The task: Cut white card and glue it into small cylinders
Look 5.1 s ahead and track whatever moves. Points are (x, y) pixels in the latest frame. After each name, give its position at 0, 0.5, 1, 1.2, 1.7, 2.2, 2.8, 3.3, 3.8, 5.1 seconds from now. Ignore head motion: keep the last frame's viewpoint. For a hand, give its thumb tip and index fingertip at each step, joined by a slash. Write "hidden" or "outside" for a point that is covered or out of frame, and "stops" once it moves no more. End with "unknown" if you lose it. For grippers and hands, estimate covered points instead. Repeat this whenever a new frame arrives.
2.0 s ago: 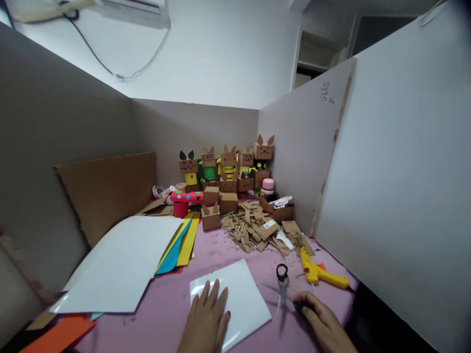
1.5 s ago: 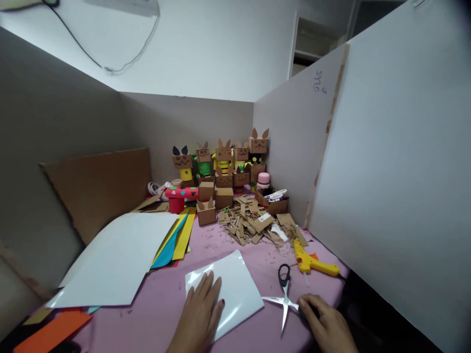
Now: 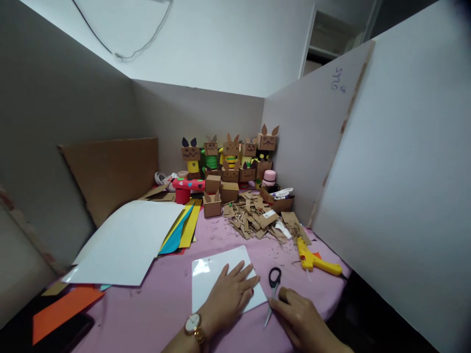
black-handled scissors: (274, 296) (276, 301) (278, 298) (277, 297) (280, 305) (277, 307) (272, 308) (269, 310) (265, 312) (258, 315)
left hand: (253, 291)/(264, 278) (253, 291)/(264, 279) (251, 293)/(262, 281) (250, 294)/(263, 281) (250, 293)/(262, 281) (250, 294)/(262, 281) (252, 295)/(262, 282) (253, 296)/(262, 283) (253, 297)/(261, 283) (243, 304)/(253, 290)
right hand: (282, 314)/(269, 309) (285, 315)/(272, 313) (289, 317)/(272, 304) (287, 317)/(270, 302) (291, 323)/(274, 311) (289, 325)/(271, 315) (283, 328)/(266, 317) (280, 329)/(263, 320) (276, 334)/(258, 323) (268, 337)/(251, 328)

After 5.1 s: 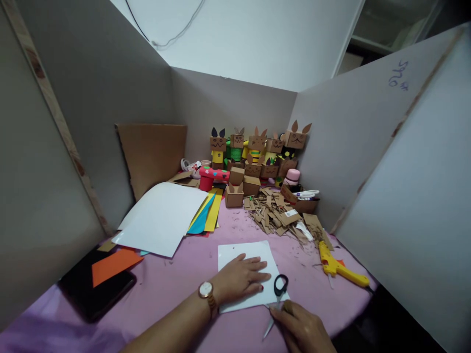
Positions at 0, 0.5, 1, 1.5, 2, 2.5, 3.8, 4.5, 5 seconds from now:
black-handled scissors: (277, 303) (274, 304) (268, 303) (263, 304) (261, 306) (263, 310) (251, 314) (243, 314) (244, 322)
left hand: (264, 290)/(273, 280) (265, 292)/(274, 280) (264, 292)/(273, 281) (263, 290)/(273, 281) (263, 287)/(273, 281) (255, 291)/(263, 279) (252, 285)/(263, 279) stops
right hand: (286, 325)/(271, 313) (281, 325)/(265, 313) (273, 324)/(259, 312) (269, 324)/(255, 312) (265, 324)/(252, 315) (266, 328)/(253, 318) (254, 331)/(242, 324) (247, 329)/(234, 324) (241, 339)/(233, 337)

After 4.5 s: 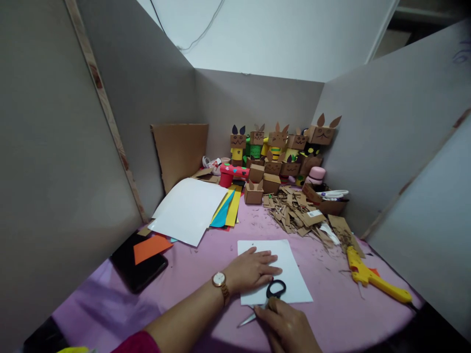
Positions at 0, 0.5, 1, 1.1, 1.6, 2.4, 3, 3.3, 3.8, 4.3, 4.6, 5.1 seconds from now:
black-handled scissors: (266, 305) (267, 312) (322, 265) (336, 253) (335, 247) stops
white card sheet: (272, 273) (272, 275) (272, 267) (272, 265) (275, 263) (296, 237) (298, 239) (290, 243) (274, 247) (273, 247) (275, 254) (283, 252)
white card sheet: hidden hidden hidden hidden hidden (268, 273) (220, 214) (200, 214) (207, 215) stops
left hand: (273, 280)/(283, 275) (274, 281)/(283, 275) (271, 276)/(286, 271) (270, 273)/(285, 269) (260, 247)/(264, 237) (255, 255)/(250, 244) (203, 215)/(203, 215) (193, 211)/(179, 207) (254, 229)/(254, 228) (256, 233)/(262, 235) (269, 240)/(279, 245) (280, 241)/(284, 244)
right hand: (268, 321)/(255, 314) (262, 329)/(254, 326) (319, 275)/(306, 259) (325, 259)/(313, 248) (302, 243)/(295, 240) (331, 229)/(334, 235) (327, 233)/(333, 236) (321, 229)/(324, 232) (297, 230)/(292, 229) (298, 227)/(283, 228) (291, 231)/(275, 230) (289, 232)/(276, 232)

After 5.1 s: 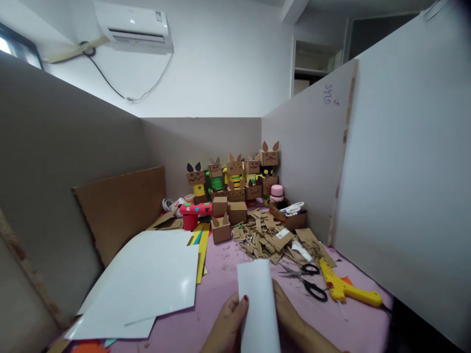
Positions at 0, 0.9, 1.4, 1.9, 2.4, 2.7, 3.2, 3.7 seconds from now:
white card sheet: (258, 306) (259, 325) (261, 321) (258, 317) (251, 291) (251, 283) (244, 289) (248, 299)
left hand: (250, 294)/(259, 292) (249, 340)/(254, 336) (268, 351)/(260, 340) (259, 330)/(255, 308) (247, 302)/(235, 272) (230, 291)/(228, 288) (225, 284)/(222, 301) (229, 285)/(231, 297)
right hand: (258, 276)/(248, 278) (263, 302)/(257, 298) (271, 329)/(253, 302) (268, 290)/(265, 282) (266, 288)/(264, 298) (270, 282)/(268, 292) (264, 296)/(257, 290) (263, 292)/(261, 297)

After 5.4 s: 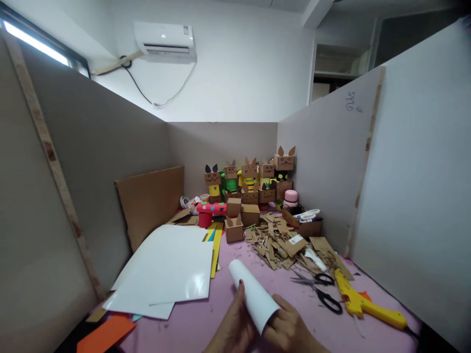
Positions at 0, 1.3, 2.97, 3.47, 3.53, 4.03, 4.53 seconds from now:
white card sheet: (253, 295) (259, 294) hidden hidden hidden outside outside
right hand: (266, 319)/(263, 333) (285, 295)/(284, 288) unknown

